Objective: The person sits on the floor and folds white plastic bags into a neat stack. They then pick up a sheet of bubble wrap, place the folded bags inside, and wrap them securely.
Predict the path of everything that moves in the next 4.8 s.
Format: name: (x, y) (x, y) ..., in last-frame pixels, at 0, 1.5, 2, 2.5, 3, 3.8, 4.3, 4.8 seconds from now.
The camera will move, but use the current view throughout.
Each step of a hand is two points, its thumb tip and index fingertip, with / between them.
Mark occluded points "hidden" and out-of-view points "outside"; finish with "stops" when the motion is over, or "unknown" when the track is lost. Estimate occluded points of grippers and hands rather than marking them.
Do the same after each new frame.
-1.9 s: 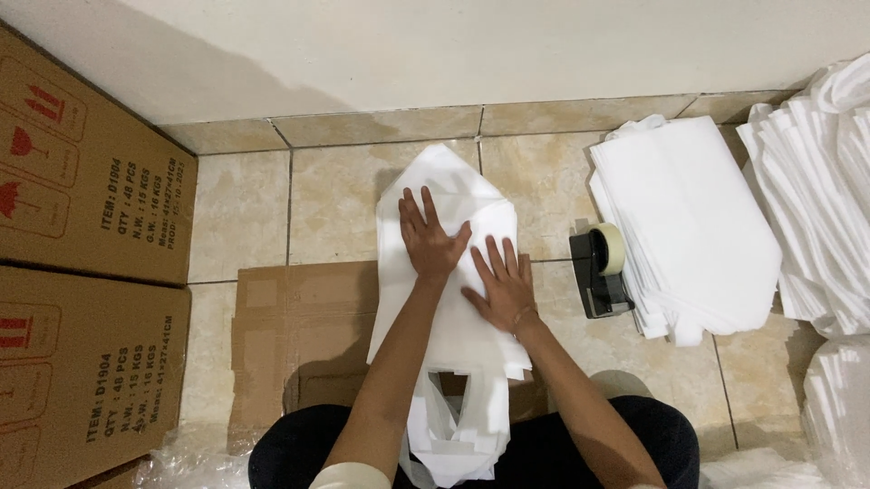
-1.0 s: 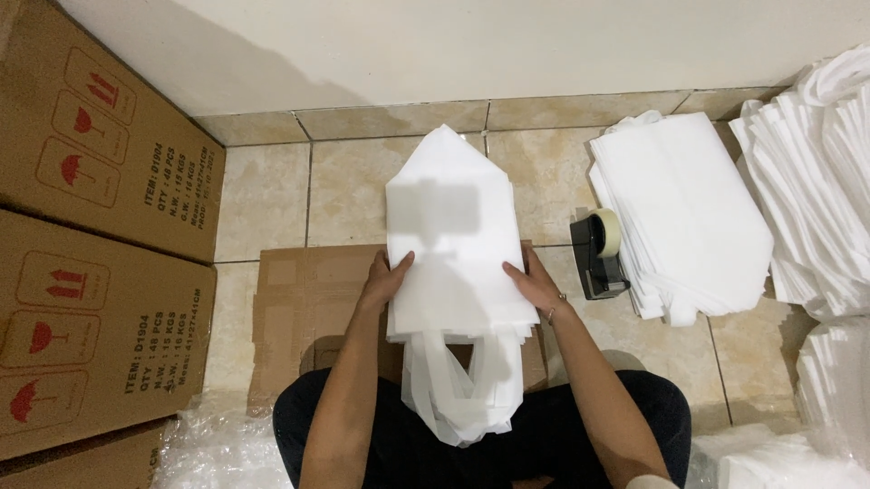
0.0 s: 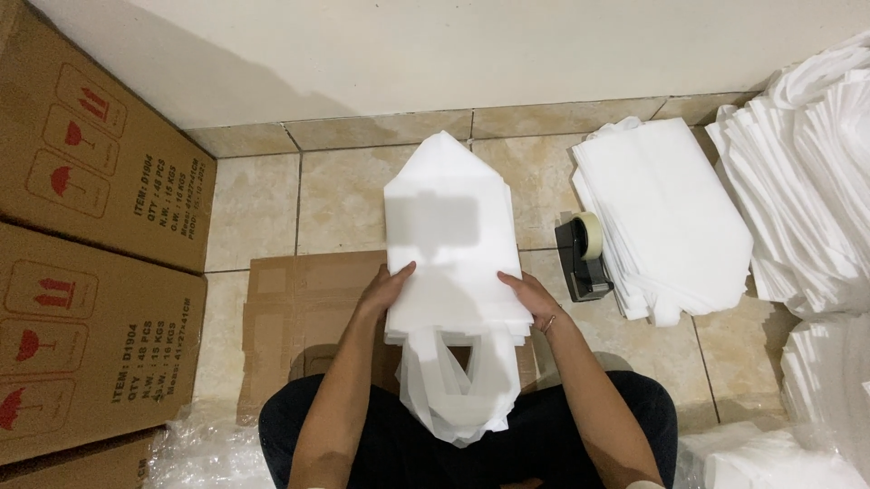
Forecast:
thick stack of white tote bags: (454, 264) (483, 244) stops
left hand: (418, 258)/(390, 267) (441, 240)/(416, 245) (387, 314)/(369, 288) outside outside outside outside outside
right hand: (495, 272)/(501, 273) (530, 254)/(556, 238) (505, 281)/(517, 256) outside outside outside outside outside/(231, 452)

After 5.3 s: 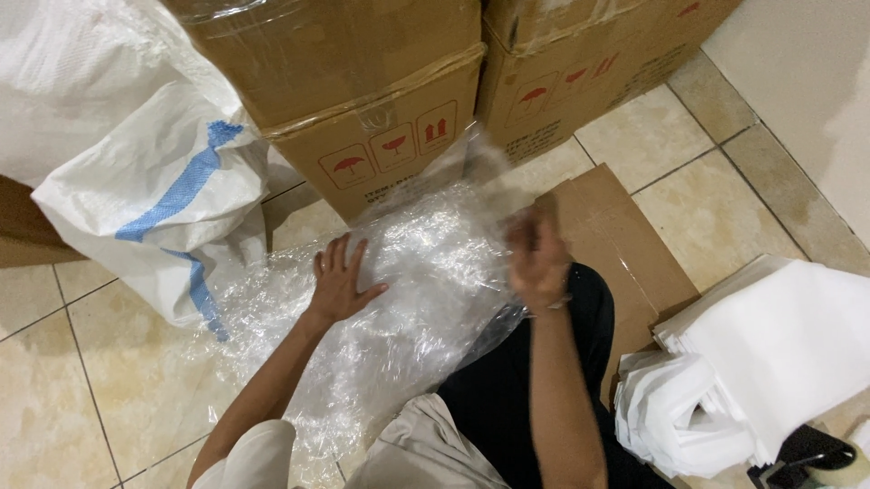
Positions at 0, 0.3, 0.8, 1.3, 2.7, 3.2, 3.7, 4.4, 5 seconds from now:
clear plastic packing bag: (435, 258) (576, 223) (691, 218) (736, 220) (832, 270) (673, 245) (714, 271) (811, 246) (705, 240)
left hand: (388, 285)/(365, 239) (406, 261)/(390, 241) (581, 189)/(577, 197) (704, 227)/(723, 222) (680, 285)/(682, 276) (647, 333)/(641, 325) (714, 408)/(734, 406) (760, 230)/(857, 209) (707, 284)/(745, 285)
right hand: (514, 226)/(513, 225) (746, 221)/(739, 218) (826, 271)/outside (686, 258)/(734, 226) outside (789, 310)/(778, 303) (780, 283)/(812, 259) (715, 315)/(731, 293) (662, 246)/(717, 229)

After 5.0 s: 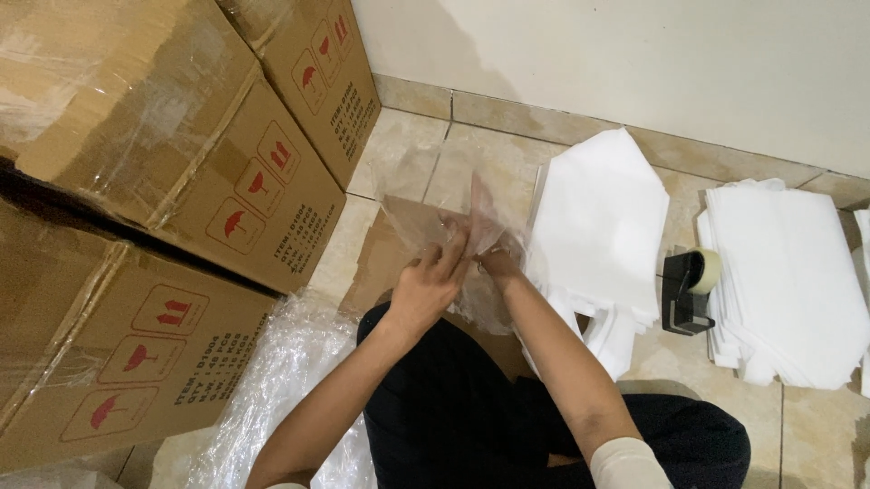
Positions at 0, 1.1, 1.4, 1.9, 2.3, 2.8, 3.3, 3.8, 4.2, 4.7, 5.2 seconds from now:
thick stack of white tote bags: (598, 240) (598, 240) (598, 240) (598, 240) (598, 240) (598, 240) (598, 240) (598, 240) (598, 240) (598, 240) (618, 245)
clear plastic packing bag: (449, 217) (450, 196) (448, 196) (450, 197) (442, 217) (460, 210) (476, 206) (456, 191) (445, 201) (452, 208) (452, 208)
left hand: (448, 263)/(467, 245) (459, 282)/(473, 261) (441, 279)/(458, 251) (434, 290)/(446, 246) (414, 263)/(435, 228) (445, 274)/(466, 243) (443, 299)/(469, 261) (436, 292)/(460, 258) (412, 302)/(438, 266) (564, 320)/(572, 296) (541, 274)/(533, 262)
right hand: (449, 232)/(469, 192) (416, 206)/(462, 158) (439, 251)/(451, 221) (463, 270)/(464, 263) (443, 302)/(448, 276) (459, 258)/(462, 237) (486, 196)/(529, 176) (424, 154)/(457, 138) (458, 290)/(455, 274) (654, 306)/(663, 303) (644, 307)/(653, 306)

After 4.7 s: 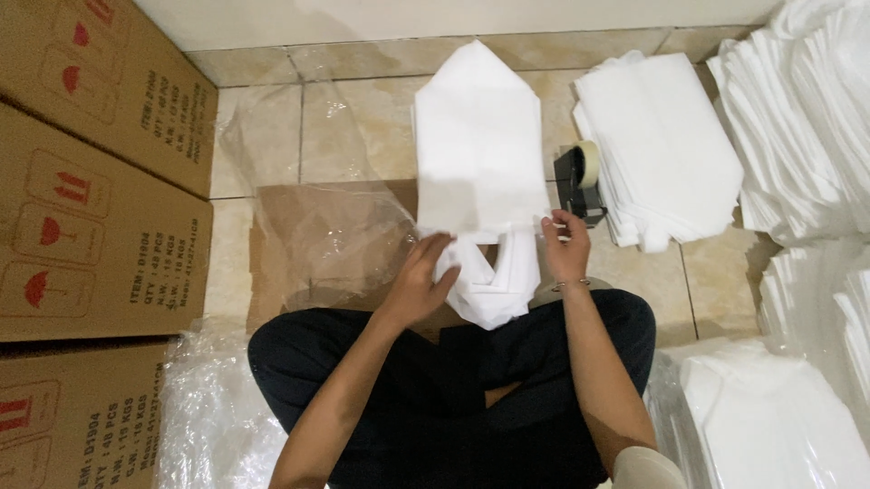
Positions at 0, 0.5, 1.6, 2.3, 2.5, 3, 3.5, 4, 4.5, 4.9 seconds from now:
small bunch of white tote bags: hidden hidden (482, 149) (523, 125) (510, 184) (501, 190) (504, 194) (506, 191) (514, 204) (539, 207)
left hand: (452, 267)/(452, 240) (431, 224)/(422, 214) (452, 218)/(448, 206) (437, 209)/(435, 197) (466, 234)/(450, 221) (462, 241)/(462, 232) (477, 252)/(438, 220) (488, 255)/(468, 248) (506, 266)/(491, 264) (447, 281)/(444, 260)
right hand: (544, 219)/(552, 212) (539, 222)/(548, 218) (489, 246)/(483, 213) (577, 210)/(575, 204) (529, 232)/(531, 236) (556, 259)/(567, 251) (547, 258)/(570, 248) (559, 251)/(542, 266) (524, 264)/(530, 252) (556, 278)/(568, 255)

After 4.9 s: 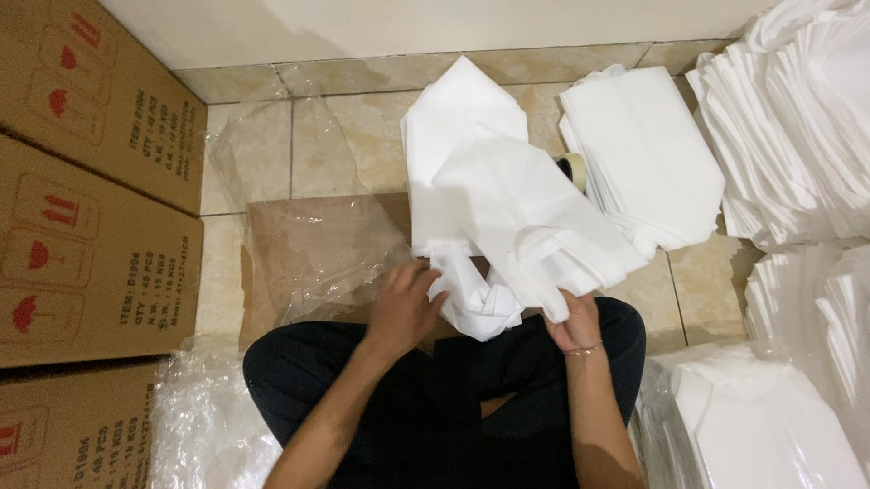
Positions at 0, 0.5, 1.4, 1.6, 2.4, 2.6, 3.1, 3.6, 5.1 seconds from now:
clear plastic packing bag: (302, 201) (291, 201) (284, 189) (286, 186) (285, 195) (284, 196) (296, 210) (307, 209) (313, 198)
small bunch of white tote bags: (530, 217) (508, 320) (434, 355) (419, 357) (380, 314) (382, 322) (373, 310) (329, 227) (318, 202)
left hand: (440, 293)/(437, 272) (303, 292)/(316, 260) (317, 246)/(322, 254) (315, 244)/(318, 252) (302, 265)/(334, 240) (278, 264)/(293, 234) (311, 267)/(345, 234) (342, 274)/(349, 230) (455, 270)/(457, 250)
right hand: (548, 287)/(559, 264) (582, 379)/(574, 354) (488, 420)/(488, 383) (467, 424)/(468, 393) (419, 383)/(422, 372) (428, 382)/(438, 371) (401, 368)/(410, 336) (344, 280)/(353, 256) (541, 234)/(546, 231)

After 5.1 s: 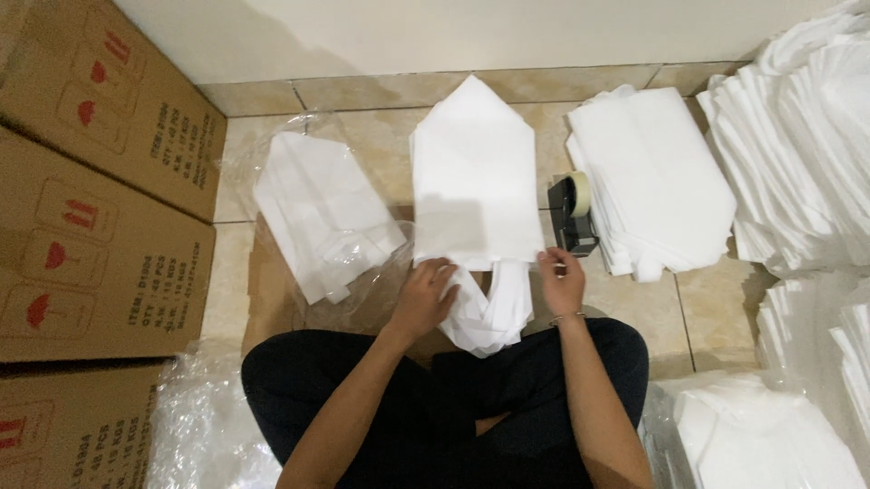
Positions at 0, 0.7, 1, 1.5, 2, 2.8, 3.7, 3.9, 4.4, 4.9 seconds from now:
small bunch of white tote bags: hidden hidden hidden (477, 183) (479, 184) (526, 244) (510, 245) (512, 246) (501, 246) (492, 228)
left hand: (454, 284)/(457, 265) (433, 258)/(418, 241) (429, 258)/(419, 246) (421, 250)/(413, 245) (431, 258)/(428, 252) (432, 265)/(455, 260) (456, 269)/(447, 264) (467, 291)/(444, 265) (463, 291)/(441, 265) (459, 282)/(438, 265)
right hand: (544, 251)/(550, 248) (543, 255)/(544, 252) (538, 253)/(546, 250) (543, 257)/(545, 251) (536, 255)/(544, 252) (448, 300)/(438, 288) (535, 297)/(578, 268) (537, 297)/(586, 268) (532, 304)/(564, 267) (531, 294)/(523, 287)

